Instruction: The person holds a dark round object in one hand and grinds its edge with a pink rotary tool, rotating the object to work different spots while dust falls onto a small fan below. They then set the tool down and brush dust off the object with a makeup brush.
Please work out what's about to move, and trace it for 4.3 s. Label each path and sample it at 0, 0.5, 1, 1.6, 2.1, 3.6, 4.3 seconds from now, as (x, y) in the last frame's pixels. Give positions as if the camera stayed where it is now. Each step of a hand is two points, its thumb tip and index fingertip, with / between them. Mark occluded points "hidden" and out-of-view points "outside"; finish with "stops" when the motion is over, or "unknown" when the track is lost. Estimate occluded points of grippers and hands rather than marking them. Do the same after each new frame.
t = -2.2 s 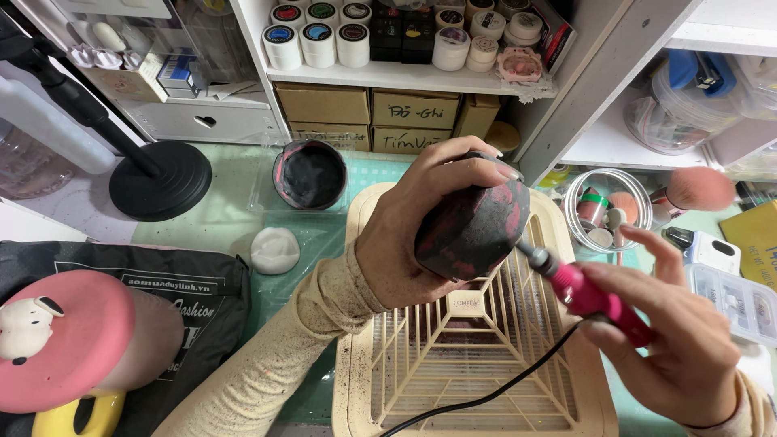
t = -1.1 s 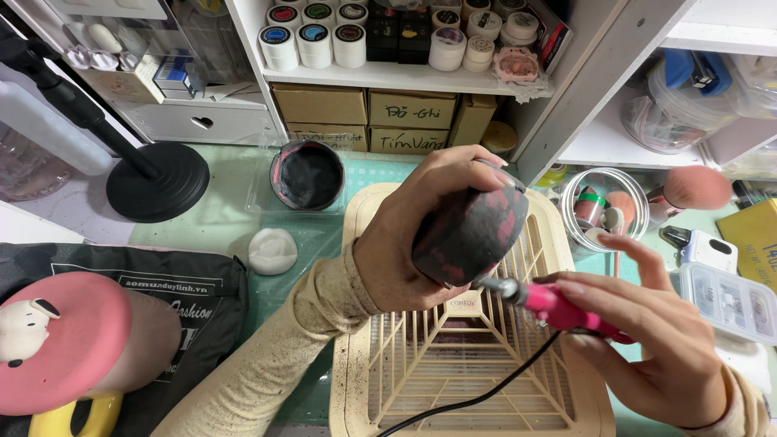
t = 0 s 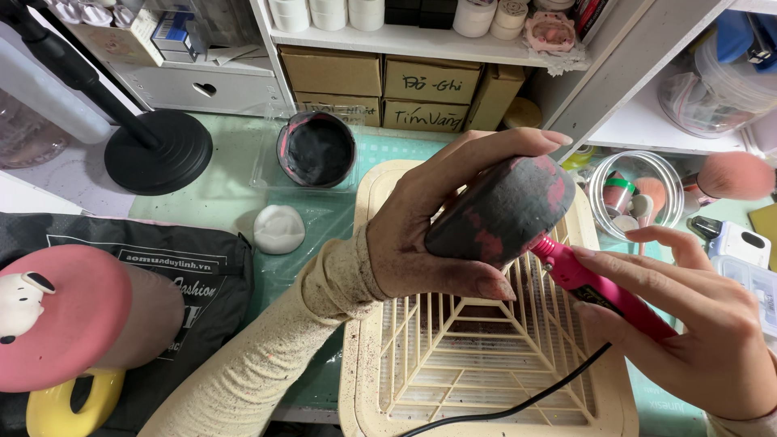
black and pink marbled bowl: (501, 211) (503, 213) (502, 212) (500, 207) (500, 214) (495, 209) (475, 193)
pink corded rotary tool: (591, 284) (592, 284) (585, 287) (582, 290) (582, 291) (581, 281) (665, 272)
left hand: (493, 310)/(511, 165) (495, 308)/(509, 170) (494, 307)/(507, 169) (506, 309)/(512, 164) (504, 317)/(516, 172) (496, 307)/(505, 162) (482, 277)/(492, 140)
right hand: (585, 311)/(585, 248) (585, 311)/(584, 248) (587, 320)/(579, 255) (584, 321)/(574, 259) (580, 323)/(571, 260) (579, 316)/(577, 252) (646, 302)/(643, 221)

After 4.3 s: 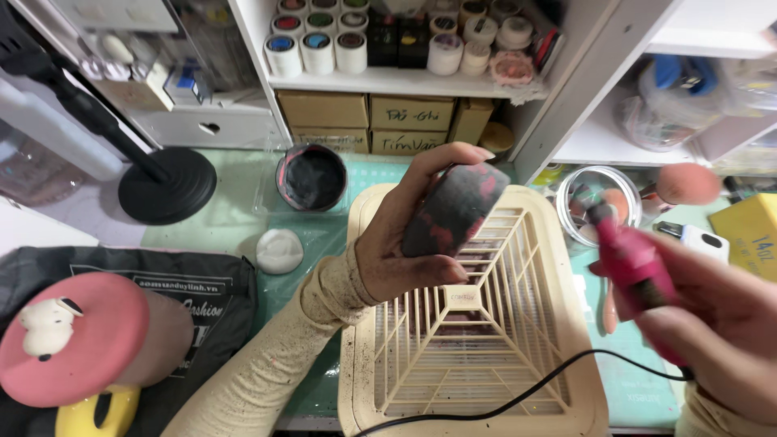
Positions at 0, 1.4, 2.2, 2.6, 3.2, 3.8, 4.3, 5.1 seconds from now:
black and pink marbled bowl: (454, 210) (345, 196) (414, 190) (510, 203) (579, 128) (665, 114) (655, 91) (661, 77)
pink corded rotary tool: (636, 274) (453, 229) (468, 259) (453, 152) (467, 82) (560, 30) (590, 9) hidden
fluffy pink makeup brush with rose-gold handle: (680, 189) (680, 189) (639, 194) outside (743, 181) outside (474, 332) (497, 320)
left hand: (464, 286)/(468, 163) (248, 158)/(381, 146) (337, 161)/(420, 125) (542, 257)/(537, 145) (620, 182)/(596, 68) (692, 185)/(693, 59) (662, 140)/(712, 42) (683, 118)/(649, 44)
right hand: (621, 303)/(614, 228) (440, 300)/(474, 215) (630, 172)/(675, 170) outside (714, 232)/(684, 207) outside/(539, 436) (456, 321)/(412, 260) (469, 306)/(445, 273)

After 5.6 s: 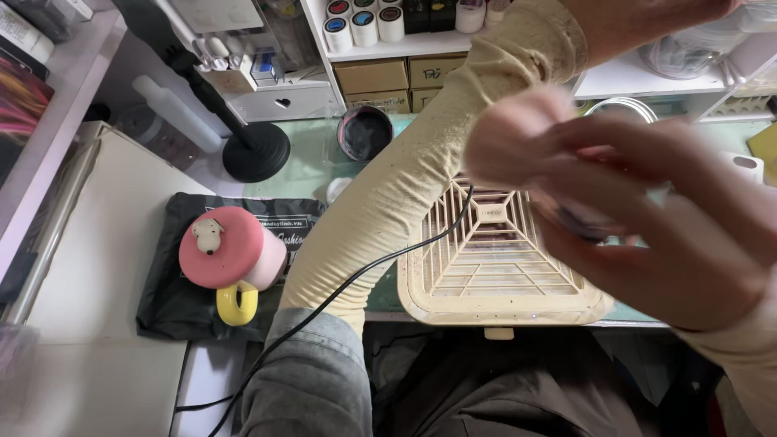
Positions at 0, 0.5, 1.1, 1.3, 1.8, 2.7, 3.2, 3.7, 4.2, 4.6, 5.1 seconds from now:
black and pink marbled bowl: hidden hidden hidden hidden hidden outside outside (625, 66) (623, 86) (611, 92) (607, 93)
pink corded rotary tool: hidden hidden hidden hidden hidden (522, 95) (524, 111) outside (568, 3) (563, 5) (557, 6)
fluffy pink makeup brush with rose-gold handle: (540, 164) (418, 271) (414, 248) (423, 239) (487, 237) (518, 343) (561, 228) (551, 239) (514, 164) (523, 199) (466, 151)
right hand: (565, 218)/(566, 188) (430, 300)/(401, 272) (414, 269)/(415, 249) (433, 273)/(438, 264) (499, 281)/(467, 253) (568, 381)/(538, 366) (532, 275)/(575, 264) (548, 253)/(562, 218) (504, 195)/(514, 137) (525, 225)/(522, 167) (467, 227)/(461, 179)

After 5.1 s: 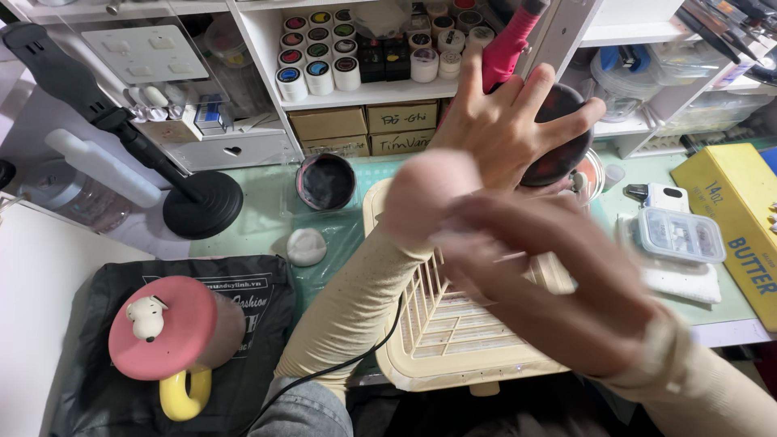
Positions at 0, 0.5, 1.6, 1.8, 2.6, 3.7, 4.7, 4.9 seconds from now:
black and pink marbled bowl: (555, 136) (552, 137) (538, 130) (537, 131) (508, 119) (512, 119) (489, 168) (495, 171)
pink corded rotary tool: (503, 58) (497, 65) (471, 59) (472, 61) (426, 75) (469, 176) (395, 132) (399, 134)
fluffy pink makeup brush with rose-gold handle: (439, 209) (397, 261) (561, 236) (524, 218) (542, 208) (524, 165) (517, 202) (505, 215)
left hand: (571, 172)/(604, 100) (560, 183)/(590, 102) (559, 187)/(571, 88) (565, 152)/(586, 76) (542, 159)/(524, 63) (491, 83)/(525, 78) (512, 145)/(488, 132) (512, 156)/(489, 143)
right hand: (446, 285)/(440, 242) (452, 328)/(428, 291) (543, 252)/(565, 194) (530, 259)/(549, 215) (536, 228)/(567, 203) (506, 179)/(534, 140) (503, 225)/(526, 186) (497, 231)/(511, 187)

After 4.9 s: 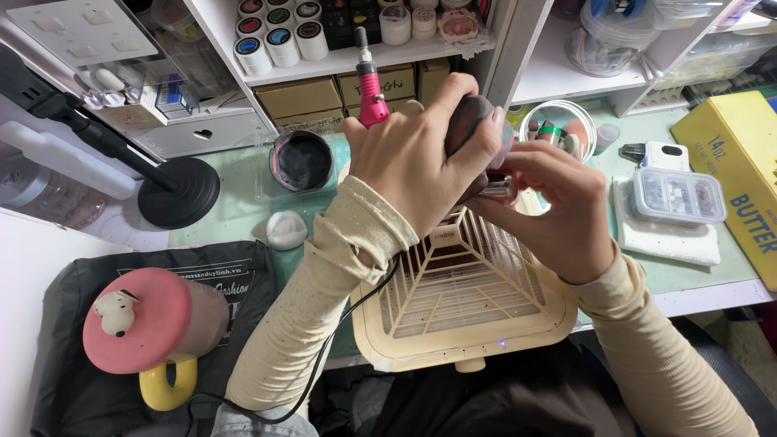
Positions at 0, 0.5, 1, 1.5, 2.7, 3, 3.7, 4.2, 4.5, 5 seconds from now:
black and pink marbled bowl: (477, 140) (464, 129) (445, 120) (444, 162) (440, 176) (438, 178) (427, 185) (433, 205) (414, 188) (414, 199)
pink corded rotary tool: (373, 106) (362, 96) (342, 86) (370, 97) (367, 99) (364, 102) (355, 104) (378, 108) (345, 98) (348, 105)
fluffy pink makeup brush with rose-gold handle: (492, 186) (453, 237) (478, 228) (523, 137) (538, 282) (586, 281) (515, 283) (539, 211) (512, 198) (509, 233)
left hand: (493, 121)/(471, 109) (479, 106)/(458, 93) (466, 99)/(441, 75) (481, 192)/(438, 83) (481, 196)/(432, 85) (478, 198)/(428, 91) (468, 208)/(427, 101) (462, 255)/(450, 113) (436, 228)/(412, 92) (446, 240)/(423, 101)
right hand: (484, 203)/(496, 155) (473, 240)/(467, 198) (499, 235)/(491, 201) (544, 147)/(558, 101) (537, 304)/(531, 264) (558, 301)/(564, 269) (529, 306)/(540, 275) (547, 204)/(553, 163) (513, 233)/(506, 222) (536, 274)/(515, 259)

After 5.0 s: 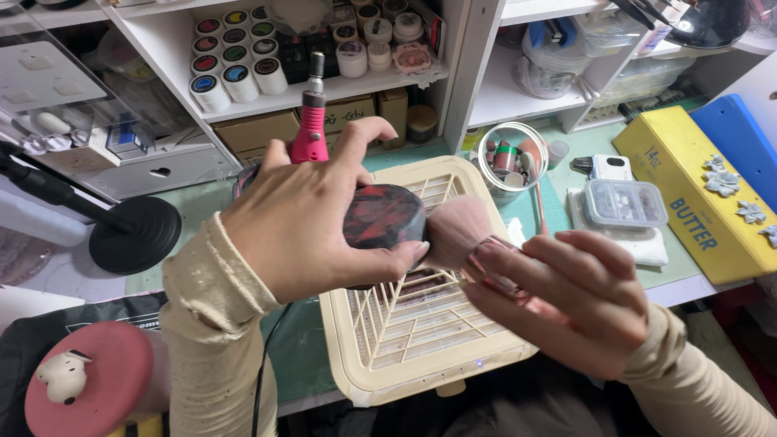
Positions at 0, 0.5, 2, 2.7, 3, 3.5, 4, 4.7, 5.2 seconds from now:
black and pink marbled bowl: (384, 225) (434, 258) (412, 241) (439, 215) (443, 203) (436, 207) (422, 229) (428, 232) (420, 202)
pink corded rotary tool: (311, 137) (363, 146) (348, 130) (362, 106) (359, 111) (346, 125) (370, 132) (381, 116) (337, 112)
fluffy pink makeup brush with rose-gold handle: (478, 250) (478, 191) (462, 197) (534, 201) (551, 206) (538, 256) (509, 223) (487, 202) (521, 217)
left hand: (419, 264)/(385, 129) (460, 305)/(452, 142) (436, 297)/(421, 108) (467, 297)/(438, 139) (468, 288)/(440, 126) (447, 283)/(414, 138) (423, 299)/(423, 168) (423, 314)/(429, 156) (419, 284)/(417, 118)
right hand: (508, 288)/(486, 276) (480, 209)/(493, 151) (486, 209)/(496, 170) (563, 175)/(514, 155) (569, 186)/(514, 175) (627, 243)/(541, 210) (520, 205)/(535, 170) (462, 205)/(454, 184) (543, 214)/(556, 182)

